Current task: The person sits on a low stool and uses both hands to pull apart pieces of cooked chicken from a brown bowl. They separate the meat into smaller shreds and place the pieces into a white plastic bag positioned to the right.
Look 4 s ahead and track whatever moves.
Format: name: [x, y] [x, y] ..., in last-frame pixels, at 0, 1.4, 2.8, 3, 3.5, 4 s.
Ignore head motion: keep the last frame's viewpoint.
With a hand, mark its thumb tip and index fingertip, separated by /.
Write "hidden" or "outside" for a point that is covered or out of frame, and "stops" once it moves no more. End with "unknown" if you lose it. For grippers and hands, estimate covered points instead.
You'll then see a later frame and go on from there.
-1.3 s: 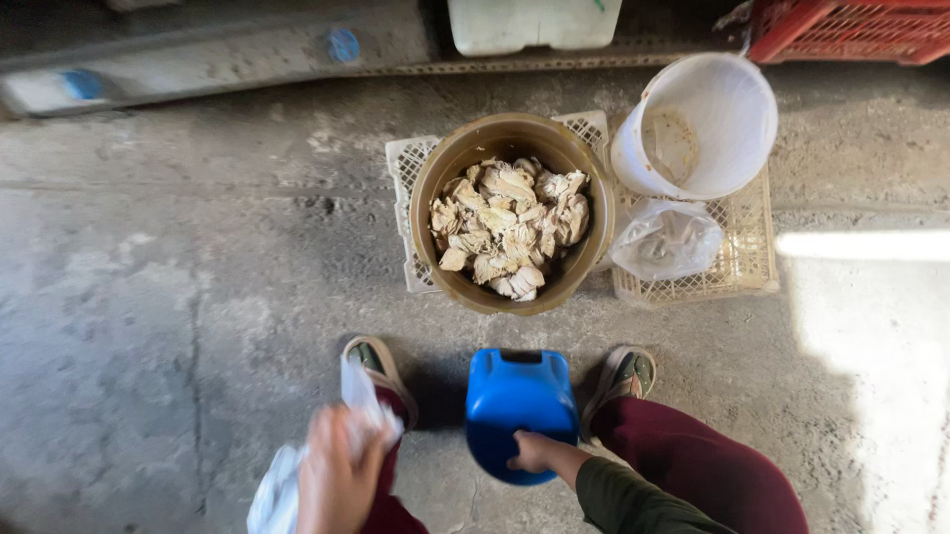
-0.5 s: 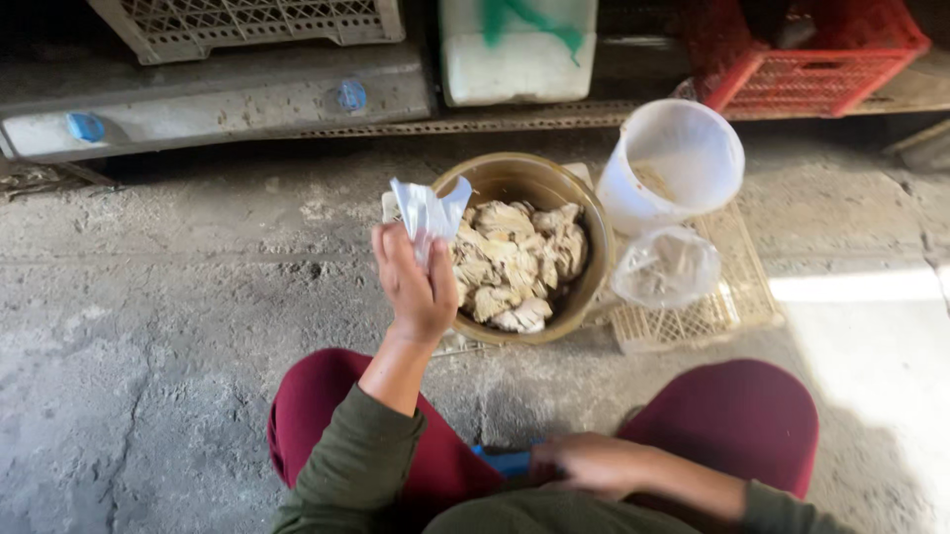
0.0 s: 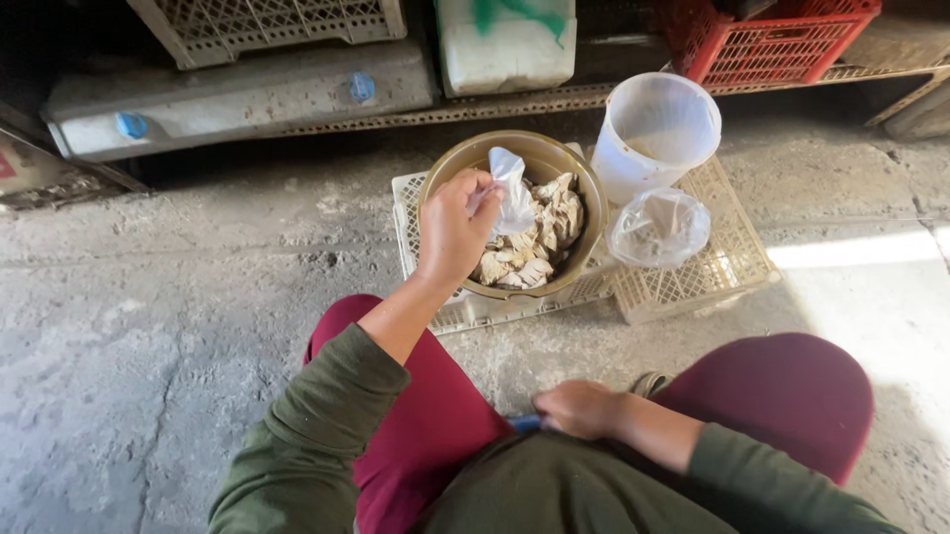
blue plastic stool: [524, 424] [532, 403] stops
large clear plastic bag: [509, 193] [499, 149] [705, 69] [753, 41] [733, 83] [672, 115]
left hand: [500, 190]/[494, 188] [505, 129]/[509, 134] [623, 15]/[622, 1] [685, 45]/[676, 15] [664, 86]/[673, 66] [642, 98]/[636, 69]
right hand: [537, 405]/[544, 400] [520, 144]/[535, 140] [775, 61]/[793, 40] [811, 59]/[844, 34] [780, 105]/[768, 117] [689, 102]/[712, 85]

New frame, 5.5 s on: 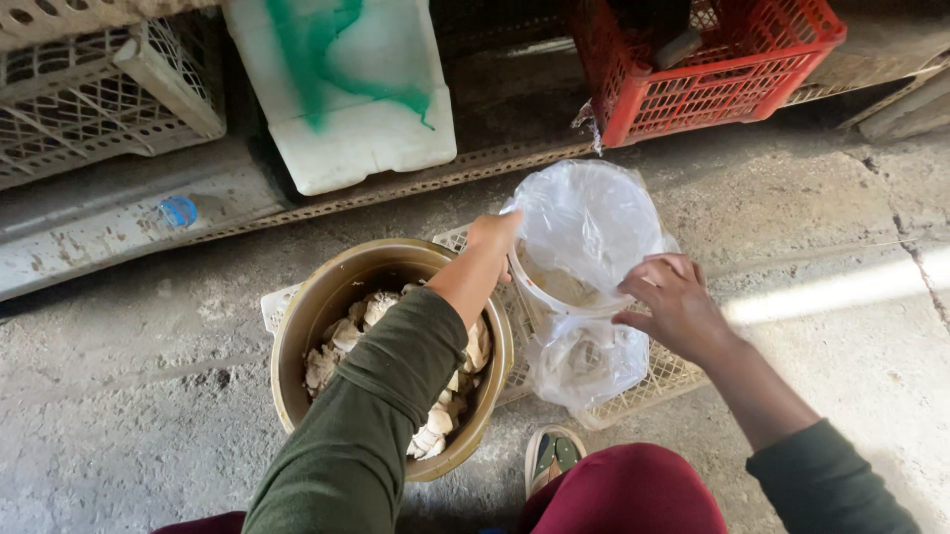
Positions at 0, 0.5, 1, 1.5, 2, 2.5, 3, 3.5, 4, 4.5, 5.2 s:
large clear plastic bag: [589, 230] [586, 227] [592, 225] [578, 191] [584, 212] [592, 225] stops
small bag-lined container: [588, 362] [588, 362] [588, 362] [588, 362] [588, 362] [591, 358] [594, 381] [594, 381] [599, 336] [576, 354] [568, 364]
left hand: [521, 209]/[504, 230] [521, 285]/[562, 242] [528, 276]/[527, 270] [509, 270]/[511, 266] [553, 288]/[559, 273] [542, 296]/[555, 278] [377, 356]/[405, 302] [303, 418]/[271, 368] [282, 442]/[248, 406] [296, 454]/[267, 415] [277, 358]/[251, 340]
right hand: [619, 328]/[624, 292] [618, 309]/[627, 299] [610, 311]/[606, 304] [635, 294]/[625, 289] [637, 308]/[649, 293] [637, 345]/[650, 324] [632, 347]/[661, 289] [634, 350]/[664, 306] [633, 331]/[637, 318] [601, 343]/[623, 331] [501, 419]/[507, 419]

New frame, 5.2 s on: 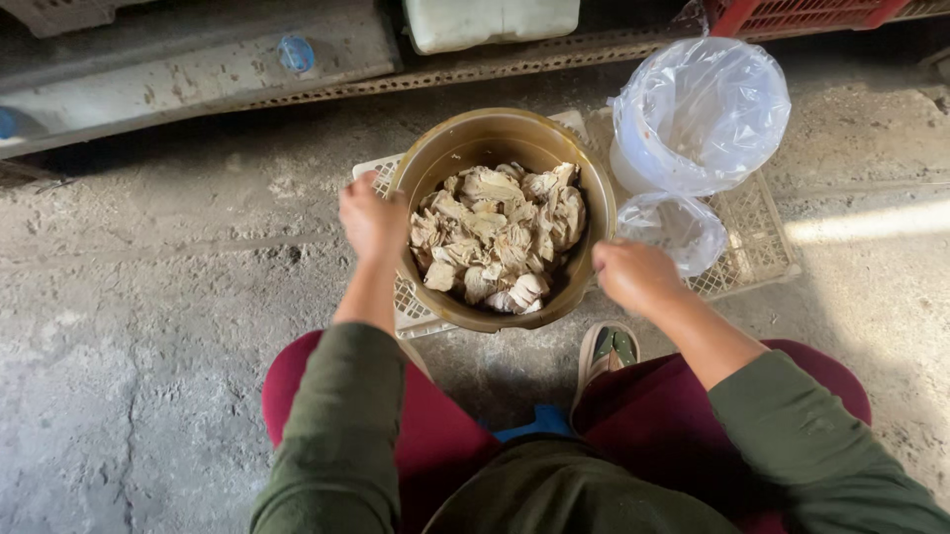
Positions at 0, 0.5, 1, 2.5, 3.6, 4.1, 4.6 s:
left hand: [399, 196]/[373, 176] [356, 104]/[357, 140] [362, 122]/[353, 150] [456, 133]/[428, 119] [542, 295]/[535, 235] [474, 268]/[459, 221] [473, 266]/[459, 222]
right hand: [609, 273]/[612, 276] [602, 161]/[593, 159] [561, 114]/[551, 111] [681, 197]/[693, 158] [740, 186]/[751, 176] [675, 187]/[674, 164] [679, 189]/[677, 166]

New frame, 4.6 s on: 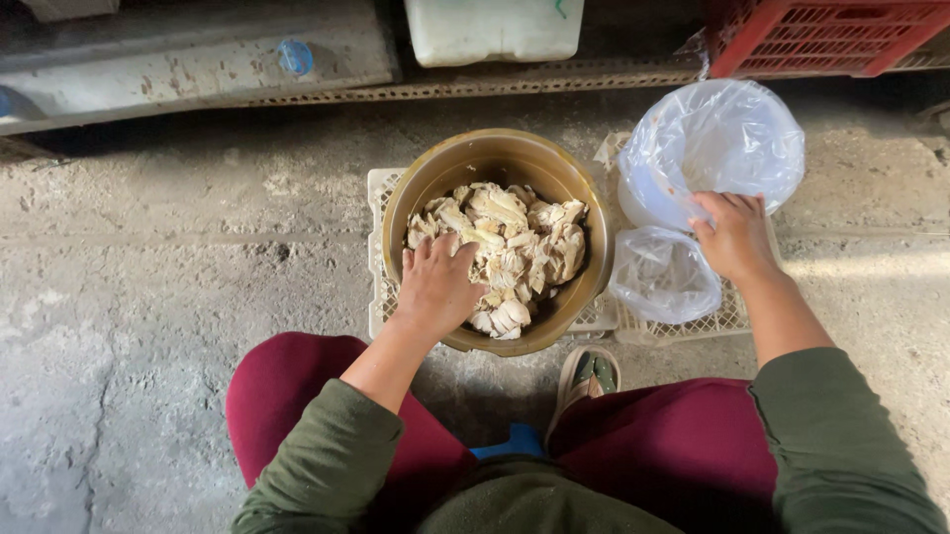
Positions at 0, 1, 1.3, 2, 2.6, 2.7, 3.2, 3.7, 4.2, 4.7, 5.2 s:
piece of cooked chicken: hidden hidden hidden hidden hidden hidden hidden hidden [482, 270] [518, 246] [520, 252]
left hand: [483, 290]/[472, 244] [480, 284]/[472, 242] [476, 280]/[465, 243] [458, 269]/[460, 262] [457, 259]/[463, 248] [460, 259]/[465, 248] [461, 258]/[464, 242] [473, 266]/[469, 255] [468, 268]/[469, 254] [508, 266]/[508, 242] [523, 267]/[518, 249]
right hand: [693, 223]/[693, 200] [648, 289]/[641, 245] [666, 282]/[642, 246] [678, 283]/[656, 274] [684, 274]/[678, 269] [672, 272]/[660, 263] [653, 267]/[644, 262] [552, 308]/[549, 301] [498, 279]/[508, 259] [530, 260]/[530, 238] [532, 262]/[533, 238]

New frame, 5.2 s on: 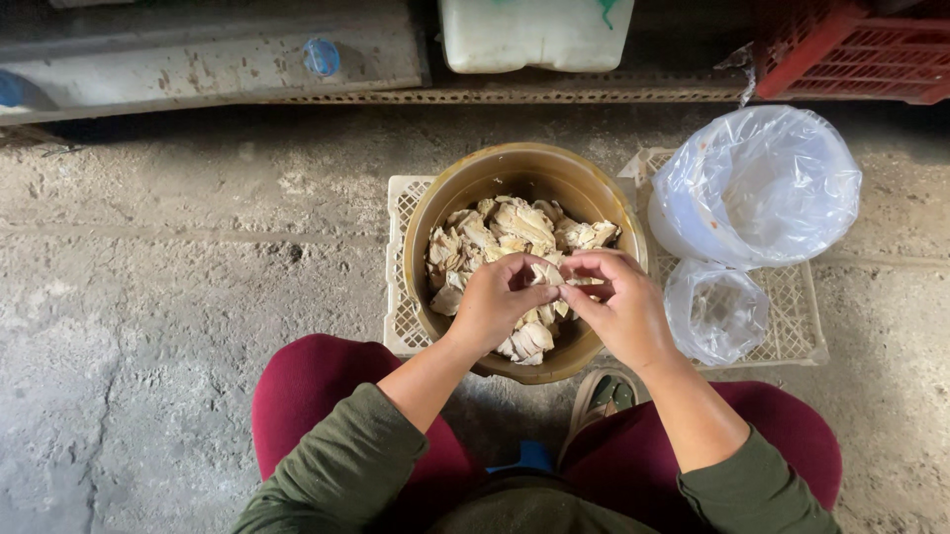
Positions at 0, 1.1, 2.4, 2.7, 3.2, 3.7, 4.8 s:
left hand: [555, 293]/[549, 273] [551, 288]/[547, 280] [548, 288]/[544, 283] [556, 291]/[551, 276] [556, 300]/[543, 282] [553, 305]/[545, 295] [551, 299]/[549, 295]
right hand: [566, 289]/[567, 264] [566, 292]/[564, 281] [576, 291]/[574, 285] [571, 290]/[570, 282] [568, 287]/[567, 278] [568, 298]/[565, 290] [575, 287]/[572, 276]

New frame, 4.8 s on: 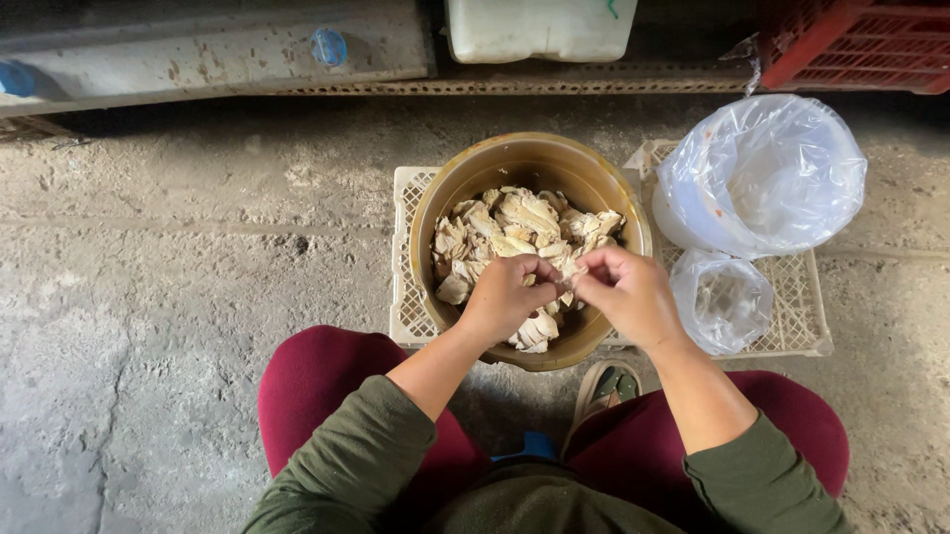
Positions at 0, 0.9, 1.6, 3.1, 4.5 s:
left hand: [557, 290]/[554, 287] [548, 285]/[561, 246] [557, 277]/[551, 269] [553, 276]/[551, 274] [544, 282]/[562, 261]
right hand: [580, 278]/[578, 267] [558, 294]/[568, 278] [584, 275]/[577, 259] [598, 264]/[596, 257] [571, 275]/[572, 265]

